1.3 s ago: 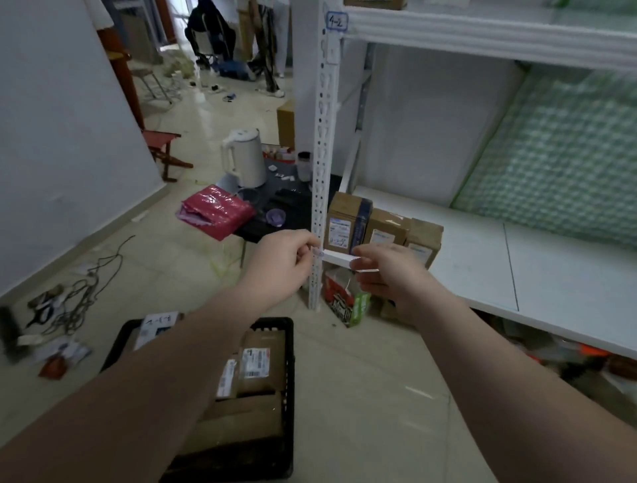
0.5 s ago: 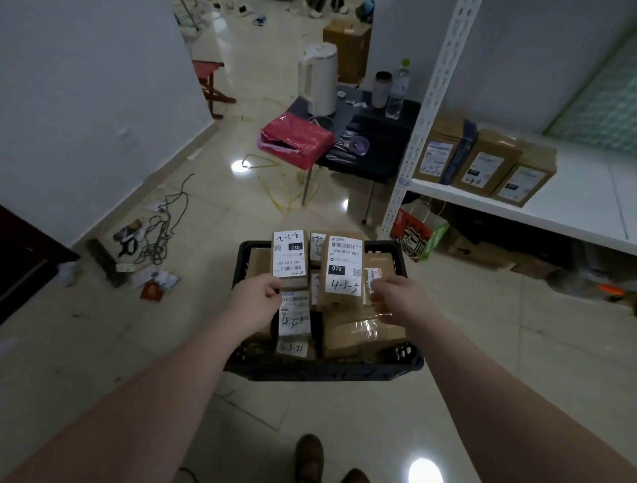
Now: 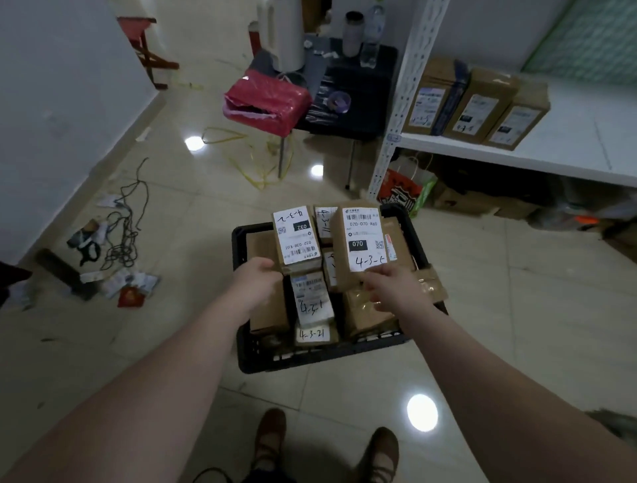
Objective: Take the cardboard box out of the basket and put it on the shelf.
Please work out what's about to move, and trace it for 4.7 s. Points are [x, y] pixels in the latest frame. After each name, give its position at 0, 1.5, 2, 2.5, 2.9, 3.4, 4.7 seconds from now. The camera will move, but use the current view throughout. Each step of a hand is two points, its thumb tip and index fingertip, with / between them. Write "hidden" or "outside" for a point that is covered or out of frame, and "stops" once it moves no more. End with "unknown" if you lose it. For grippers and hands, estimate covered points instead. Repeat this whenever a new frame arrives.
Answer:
small cardboard box marked 4-3-2: [297, 238] [258, 248] [275, 231] [288, 246] [342, 230] outside outside
tall cardboard box marked 4-3-5: [361, 243] [361, 243] [361, 243] [359, 241] [395, 226] outside outside
left hand: [278, 272]/[273, 260] [265, 227]/[266, 189] [272, 218]/[256, 202] [277, 233]/[279, 233] [332, 208]/[340, 222] outside outside
right hand: [359, 273]/[359, 277] [260, 287]/[272, 191] [252, 259]/[311, 193] [334, 265]/[387, 236] [384, 250]/[398, 251] outside outside

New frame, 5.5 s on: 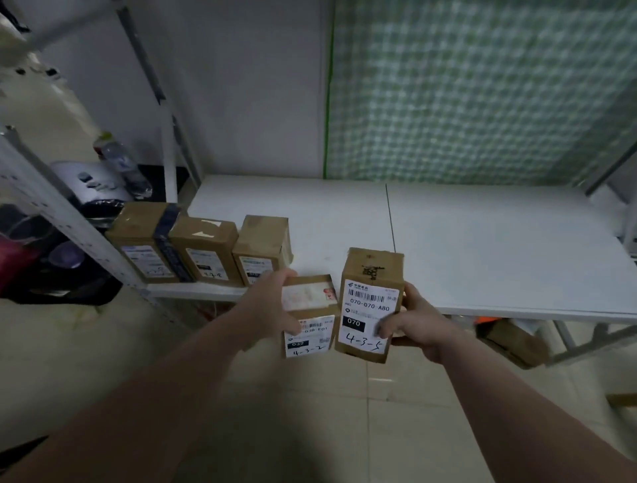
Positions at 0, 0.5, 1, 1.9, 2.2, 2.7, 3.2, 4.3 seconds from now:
small cardboard box marked 4-3-2: [308, 317] [310, 278] [308, 278] [302, 263] stops
tall cardboard box marked 4-3-5: [368, 306] [351, 278] [346, 279] [340, 267] stops
left hand: [298, 332]/[297, 275] [307, 281]/[306, 245] [299, 302]/[310, 284] [304, 312]/[313, 289] [303, 312]/[312, 288] [303, 313]/[309, 289] [239, 303]/[238, 289] [159, 244]/[158, 226]
right hand: [379, 337]/[378, 286] [357, 297]/[359, 259] [345, 301]/[350, 276] [343, 291]/[350, 270] [343, 288]/[348, 268] [346, 286]/[354, 269] [299, 296]/[296, 301] [216, 240]/[209, 220]

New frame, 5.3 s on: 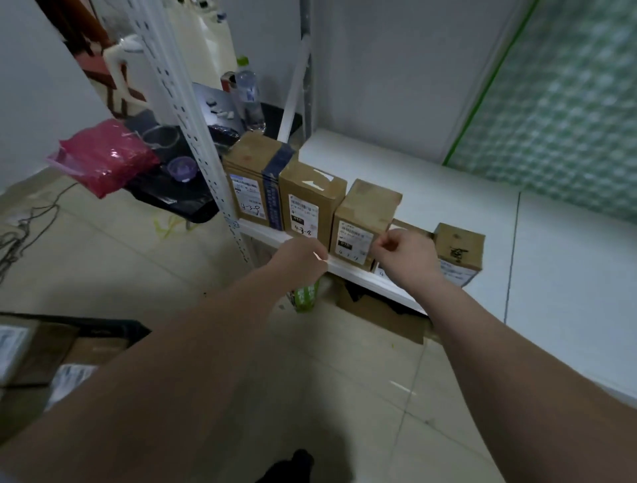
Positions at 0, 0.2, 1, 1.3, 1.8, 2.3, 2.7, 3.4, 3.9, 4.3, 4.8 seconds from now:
cardboard box marked 4-3-7: hidden hidden outside outside outside outside outside outside outside [555, 356] [501, 302]
left hand: [323, 259]/[326, 256] [294, 275]/[300, 274] outside outside outside outside outside outside outside/[414, 422] [471, 326]/[471, 323] [458, 341]/[461, 332]
right hand: [375, 241]/[372, 250] [358, 257]/[352, 264] outside outside outside outside outside unknown

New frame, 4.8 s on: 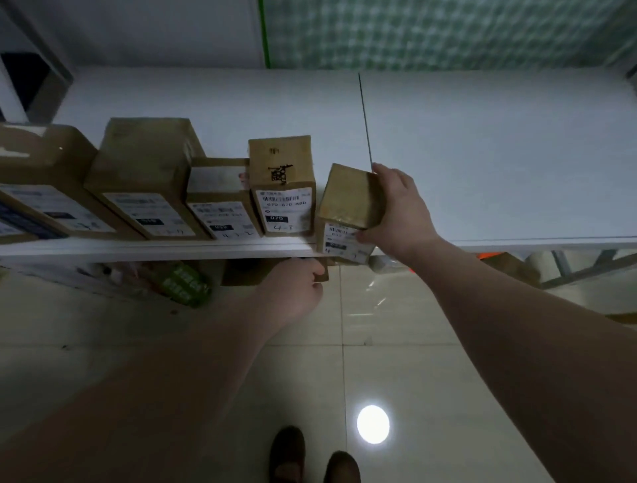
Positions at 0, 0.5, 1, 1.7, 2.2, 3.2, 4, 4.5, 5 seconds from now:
cardboard box marked 4-3-7: [349, 213] [354, 207] [347, 195] [347, 197] [346, 191] [334, 211] stops
left hand: [322, 280]/[326, 266] [331, 285]/[341, 275] [331, 273]/[347, 255] [318, 276]/[336, 249] [315, 271]/[333, 242] outside unknown
right hand: [357, 234]/[374, 163] [363, 249]/[394, 196] [360, 231]/[368, 188] [353, 240]/[364, 220] [354, 231]/[358, 217] outside unknown

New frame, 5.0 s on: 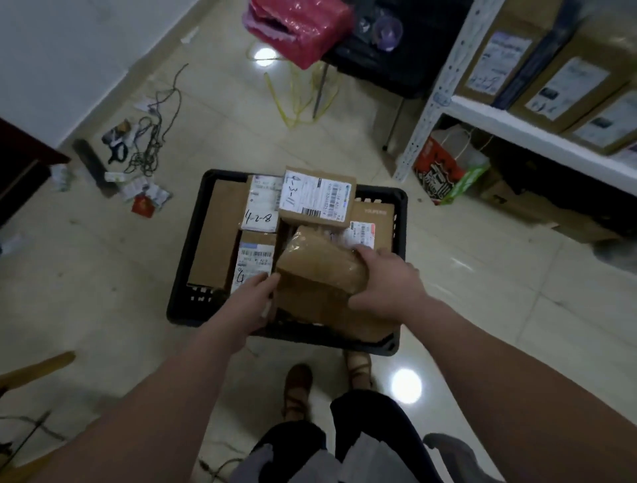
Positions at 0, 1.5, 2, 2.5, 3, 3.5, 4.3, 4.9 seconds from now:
large flat cardboard box marked 4-2-19: [328, 279] [620, 234] outside hidden hidden hidden hidden hidden
left hand: [279, 272]/[273, 271] [475, 144]/outside unknown

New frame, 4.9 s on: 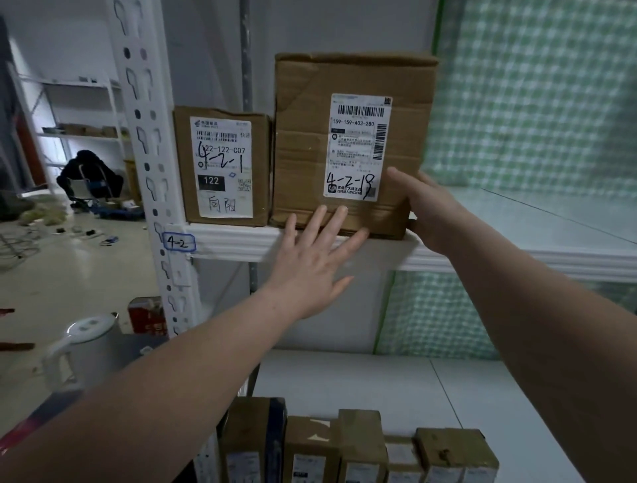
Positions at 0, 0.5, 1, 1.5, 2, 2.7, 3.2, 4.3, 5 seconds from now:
large flat cardboard box marked 4-2-19: [350, 145] [354, 145] [351, 144] [350, 171] hidden hidden hidden hidden hidden
left hand: [357, 270]/[365, 219] [369, 276]/[378, 225] [361, 272]/[369, 228] [342, 384]/[346, 357] outside unknown
right hand: [385, 173]/[384, 167] [405, 164]/[399, 171] [409, 167]/[407, 169] [382, 352]/[379, 363] outside outside outside outside unknown

